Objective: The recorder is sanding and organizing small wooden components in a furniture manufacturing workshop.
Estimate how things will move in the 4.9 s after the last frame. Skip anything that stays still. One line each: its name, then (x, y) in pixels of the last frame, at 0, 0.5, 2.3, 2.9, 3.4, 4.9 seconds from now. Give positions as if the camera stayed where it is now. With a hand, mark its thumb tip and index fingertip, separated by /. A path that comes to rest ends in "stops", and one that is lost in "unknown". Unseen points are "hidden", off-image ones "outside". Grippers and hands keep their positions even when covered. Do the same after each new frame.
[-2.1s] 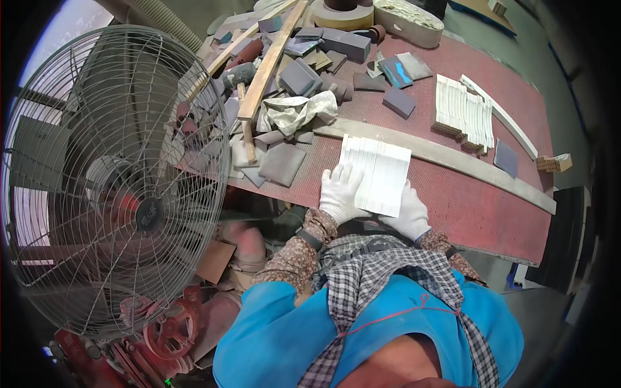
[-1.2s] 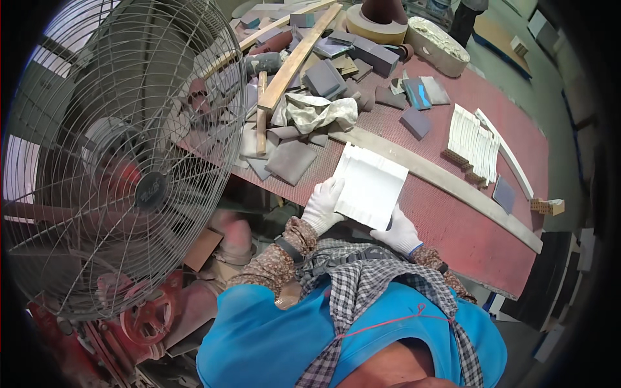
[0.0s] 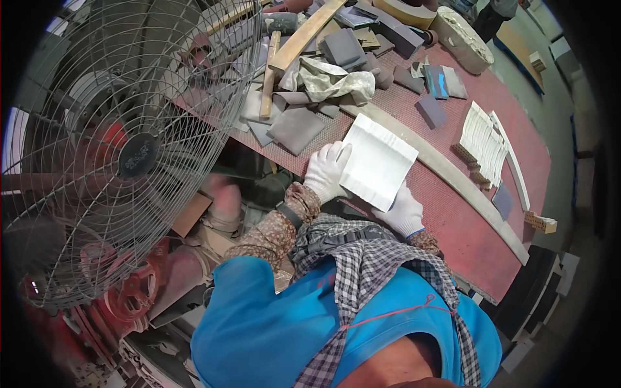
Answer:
small bundle of curved wooden pieces: hidden hidden (311, 339) (311, 334) (311, 335) (290, 353)
left hand: (346, 196)/(347, 147) (345, 189)/(347, 145) (341, 333)/(346, 330) (320, 319)/(328, 314) (316, 319)/(320, 313) (306, 331)/(311, 315)
right hand: (375, 213)/(400, 180) (376, 210)/(399, 177) (304, 314)/(298, 305) (304, 324)/(295, 317) (308, 320)/(301, 316) (310, 328)/(302, 316)

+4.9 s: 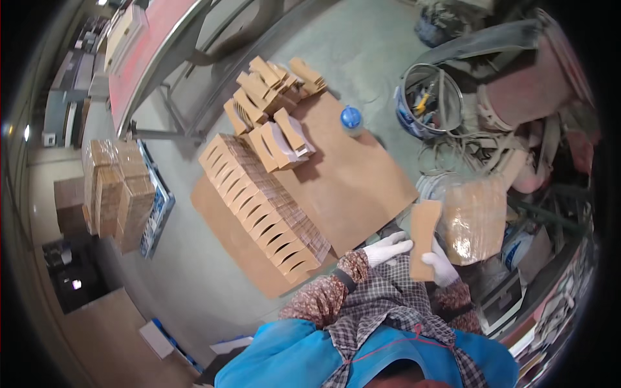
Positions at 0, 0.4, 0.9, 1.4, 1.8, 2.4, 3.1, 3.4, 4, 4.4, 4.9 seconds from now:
small bundle of curved wooden pieces: (424, 240) (483, 366) outside (479, 369) (482, 370) (482, 369) outside (465, 382) (464, 382) hidden outside
left hand: (409, 240)/(404, 234) (446, 270)/(446, 256) (467, 356)/(465, 339) (482, 341)/(474, 330) (492, 341)/(482, 334) (480, 341)/(471, 328) (464, 380)/(461, 370) (464, 355)/(456, 347) (447, 360)/(470, 357) outside (446, 357)/(459, 367)
right hand: (427, 259)/(421, 232) (463, 356)/(475, 336) (467, 365)/(462, 367) (472, 358)/(461, 357) (473, 357)/(470, 352) (479, 365)/(479, 366) outside (456, 373)/(451, 376) (450, 374)/(446, 376) (406, 379)/(403, 384) (402, 377)/(399, 381)

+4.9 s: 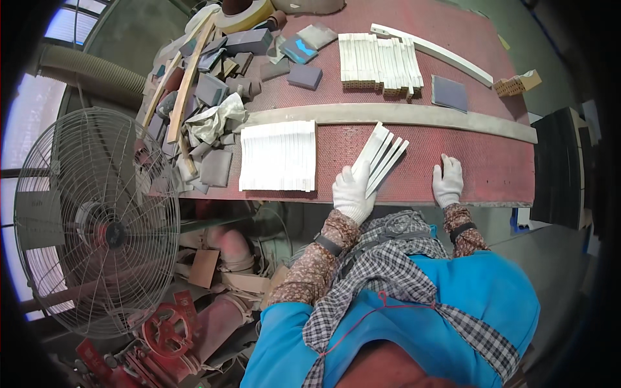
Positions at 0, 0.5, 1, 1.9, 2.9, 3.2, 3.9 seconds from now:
small bundle of curved wooden pieces: (378, 162) (344, 162) (330, 160) (324, 156) stops
left hand: (373, 195)/(363, 162) (354, 190)/(333, 168) (336, 198)/(337, 198) (314, 180)/(322, 174) (253, 170)/(248, 181) (274, 172)/(275, 172) (305, 161)/(315, 163)
right hand: (437, 167)/(444, 156) (403, 164)/(407, 151) (345, 161)/(348, 146) (345, 161)/(346, 146) (362, 155)/(367, 138) (361, 159)/(367, 142) (369, 148)/(370, 133)

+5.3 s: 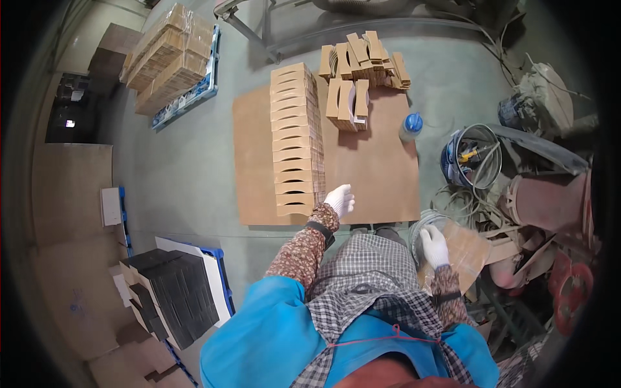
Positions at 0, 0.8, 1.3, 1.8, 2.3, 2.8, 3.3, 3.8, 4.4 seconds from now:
thick bundle of curved wooden pieces: (362, 101) (363, 103) (367, 103) (367, 104) (370, 108) (382, 110) (369, 173) (363, 179) (353, 186)
left hand: (347, 185)/(350, 191) (360, 150)/(363, 151) (357, 133)/(362, 129) (360, 134)/(365, 128) (361, 134)/(364, 131) (376, 144)/(369, 139) (358, 189)/(367, 177) (369, 181)/(354, 170) (360, 184)/(353, 176)
right hand: (423, 231)/(424, 229) (360, 110)/(372, 111) (361, 109)/(362, 108) (361, 111)/(362, 109) (377, 107)/(372, 113) (375, 99)/(378, 100) (368, 150)/(365, 150) (366, 181)/(367, 178) (367, 180)/(363, 190)

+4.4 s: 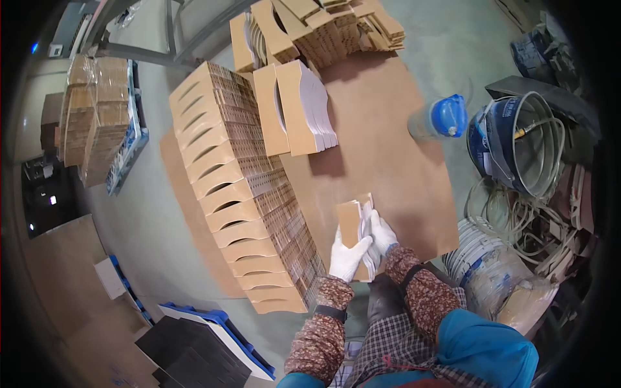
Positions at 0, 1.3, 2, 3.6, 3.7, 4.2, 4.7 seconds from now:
thick bundle of curved wooden pieces: (357, 235) hidden hidden outside stops
right hand: (375, 211)/(370, 220) outside outside outside outside outside outside

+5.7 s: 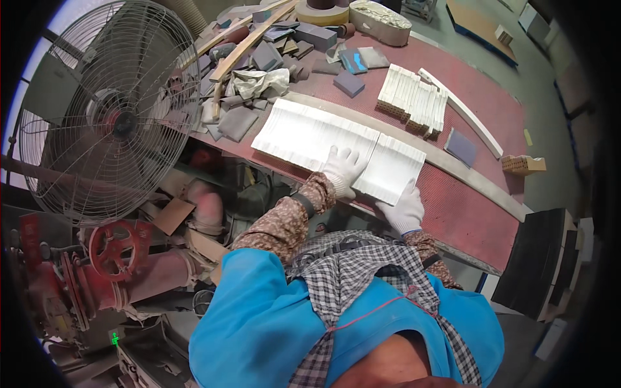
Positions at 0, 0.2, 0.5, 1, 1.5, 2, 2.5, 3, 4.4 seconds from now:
left hand: (350, 197)/(362, 165) (359, 199)/(372, 167) (362, 200)/(375, 166) (373, 200)/(383, 164) (316, 248)/(294, 240) (325, 317)/(320, 320) (333, 336)/(338, 337) (307, 361)/(315, 360) (261, 355)/(271, 350)
right hand: (379, 205)/(417, 179) (385, 211)/(420, 180) (409, 182)/(425, 177) (414, 175)/(421, 173) (389, 161)/(395, 161) (361, 200)/(370, 197) (308, 241)/(314, 234) (242, 297)/(245, 290) (246, 360)/(244, 349)

